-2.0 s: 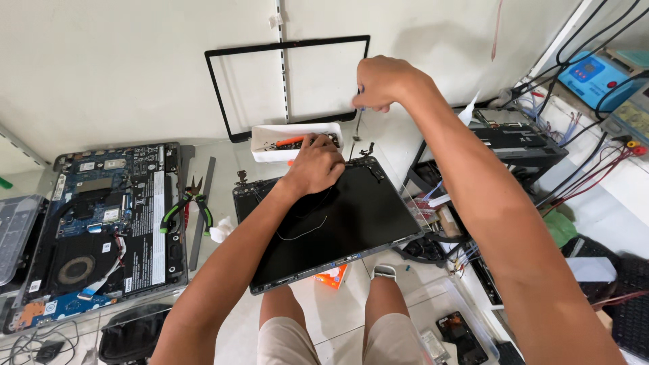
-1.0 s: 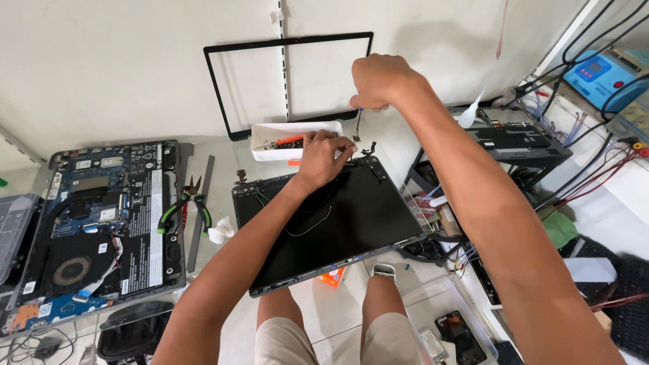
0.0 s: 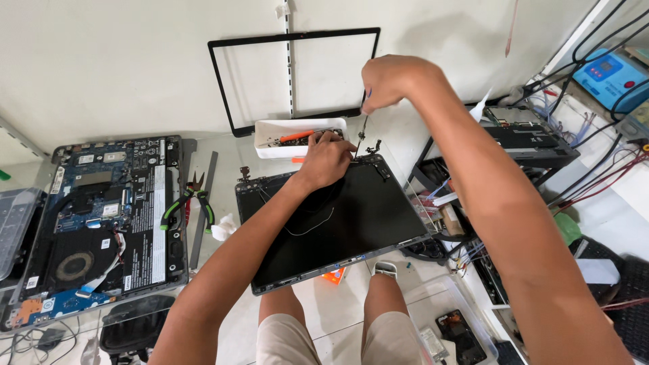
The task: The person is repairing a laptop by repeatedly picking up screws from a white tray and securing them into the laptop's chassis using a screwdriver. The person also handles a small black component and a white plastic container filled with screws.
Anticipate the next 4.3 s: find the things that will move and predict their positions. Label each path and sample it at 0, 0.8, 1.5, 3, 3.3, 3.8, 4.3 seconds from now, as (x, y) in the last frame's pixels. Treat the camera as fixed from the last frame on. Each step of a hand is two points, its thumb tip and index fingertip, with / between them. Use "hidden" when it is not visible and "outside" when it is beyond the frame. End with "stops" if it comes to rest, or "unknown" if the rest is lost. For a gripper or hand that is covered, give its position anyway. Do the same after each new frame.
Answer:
blue-handled screwdriver: (366, 118) (369, 114) (369, 117) (421, 141) (418, 147) (418, 140) (390, 150)
left hand: (347, 153)/(355, 151) (342, 158)/(354, 153) (345, 156)/(355, 153) (356, 145)/(358, 130) (352, 138)/(355, 131) (313, 136)/(310, 136) (306, 132)/(303, 133)
right hand: (367, 113)/(389, 104) (369, 105)/(385, 101) (374, 110)/(377, 103) (450, 128)/(443, 148) (443, 135)/(436, 155) (435, 157)/(419, 165) (406, 163)/(391, 171)

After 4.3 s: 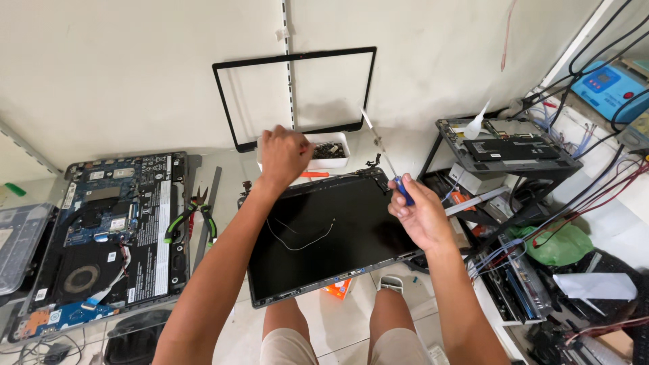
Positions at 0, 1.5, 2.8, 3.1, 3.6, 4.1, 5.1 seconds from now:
blue-handled screwdriver: (389, 163) (461, 244) (520, 180) (512, 210) (496, 248) (466, 254) (443, 250)
laptop screen panel with hinges: (330, 233) (333, 233) (357, 194) (364, 223) (364, 227) (355, 235) (334, 234)
left hand: (308, 147)/(306, 148) (315, 171)/(312, 170) (337, 114)/(323, 126) (349, 156)/(337, 163) (385, 140)/(378, 147) (367, 156)/(365, 169) (350, 174)/(351, 177)
right hand: (405, 175)/(390, 183) (427, 243)/(432, 244) (532, 163)/(475, 175) (502, 206)/(478, 226) (476, 245)/(457, 260) (450, 245)/(441, 260) (420, 246)/(413, 270)

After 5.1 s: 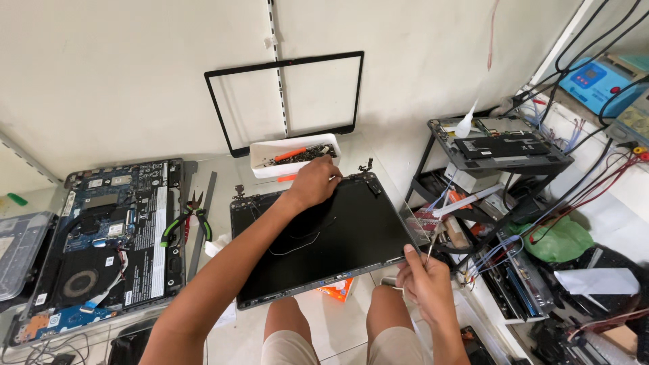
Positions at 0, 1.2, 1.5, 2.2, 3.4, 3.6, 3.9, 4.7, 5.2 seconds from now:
blue-handled screwdriver: (430, 249) (390, 167) (364, 137) (402, 151) (442, 273) stops
white plastic tray of screws: (294, 156) (294, 156) (295, 156) (338, 144) (340, 283) (340, 286) (339, 288) (344, 280) (342, 279)
small orange screwdriver: (290, 154) (290, 154) (290, 154) (341, 135) (372, 253) (373, 254) (373, 255) hidden hidden
left hand: (339, 178)/(340, 180) (293, 154)/(294, 153) (297, 170)/(296, 165) (332, 164)/(331, 165) (363, 281)/(366, 280) (366, 282)/(360, 286) (360, 279)/(349, 291) (369, 267)/(368, 274) (366, 268)/(370, 269)
right hand: (408, 246)/(401, 270) (393, 181)/(380, 181) (353, 145)/(356, 148) (396, 136)/(394, 141) (415, 279)/(406, 250) (414, 281)/(403, 251) (412, 282)/(401, 252) (415, 278)/(407, 249) (415, 277)/(407, 249)

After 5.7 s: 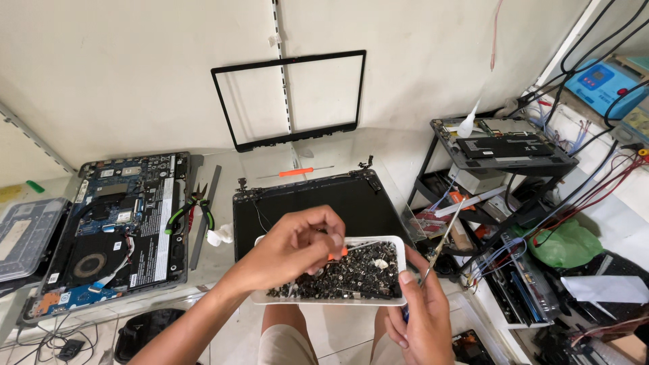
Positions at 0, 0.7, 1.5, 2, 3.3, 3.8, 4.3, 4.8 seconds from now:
blue-handled screwdriver: (430, 267) (426, 262) (355, 136) (352, 133) (360, 192) (386, 192) (398, 182) (413, 168)
white plastic tray of screws: (331, 271) (329, 264) (309, 145) (309, 152) (299, 153) stops
small orange screwdriver: (341, 251) (324, 251) (300, 143) (298, 151) hidden hidden (294, 151) (294, 151)
left hand: (330, 244)/(335, 248) (333, 217)/(333, 223) (270, 138)/(269, 137) (273, 151)/(272, 152) (316, 151)/(321, 147) (324, 162)/(326, 159) (330, 158)/(341, 154) (327, 151)/(346, 147)
right hand: (402, 273)/(397, 247) (401, 267)/(394, 244) (352, 140)/(350, 141) (349, 142)/(346, 147) (373, 209)/(363, 200) (401, 205)/(404, 184) (428, 194)/(424, 190) (434, 167)/(435, 166)

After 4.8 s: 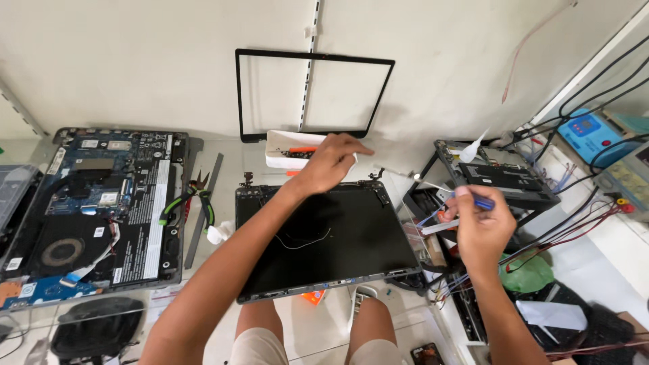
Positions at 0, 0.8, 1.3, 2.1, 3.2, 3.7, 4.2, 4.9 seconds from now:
blue-handled screwdriver: (438, 187) (407, 180) (404, 178) (385, 146) (378, 137) (373, 138) (375, 141) (375, 143)
left hand: (350, 155)/(370, 153) (355, 176)/(370, 181) (353, 178)/(369, 182) (346, 179)/(349, 180) (345, 180)/(352, 182) (345, 177)/(358, 173) stops
right hand: (461, 188)/(462, 187) (423, 176)/(423, 178) (416, 172)/(416, 175) (391, 134)/(397, 127) (380, 126)/(396, 131) (380, 122)/(393, 134) (369, 126)/(393, 135) (379, 139)/(388, 137)

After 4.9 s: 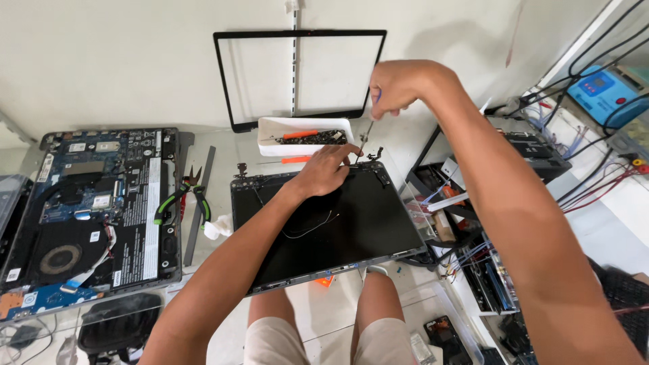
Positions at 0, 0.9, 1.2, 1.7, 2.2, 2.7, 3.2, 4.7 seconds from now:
blue-handled screwdriver: (370, 124) (386, 110) (404, 100) (405, 122) (389, 121) (454, 203) (456, 297) (464, 306)
white plastic tray of screws: (304, 137) (304, 137) (304, 137) (306, 136) (314, 120) (371, 189) (352, 290) (340, 293)
small orange screwdriver: (300, 134) (300, 134) (300, 134) (311, 125) (321, 116) (398, 187) (378, 278) hidden
left hand: (342, 167)/(360, 155) (350, 159)/(352, 154) (340, 137)/(338, 141) (320, 146)/(315, 140) (315, 134)/(313, 135) (375, 225)/(374, 223) (378, 309)/(381, 298) (379, 276)/(367, 288)
right hand: (374, 119)/(384, 117) (386, 94)/(411, 105) (415, 86)/(423, 98) (405, 139)/(404, 131) (380, 129)/(375, 138) (433, 213)/(427, 201) (422, 309)/(409, 279) (416, 321)/(410, 283)

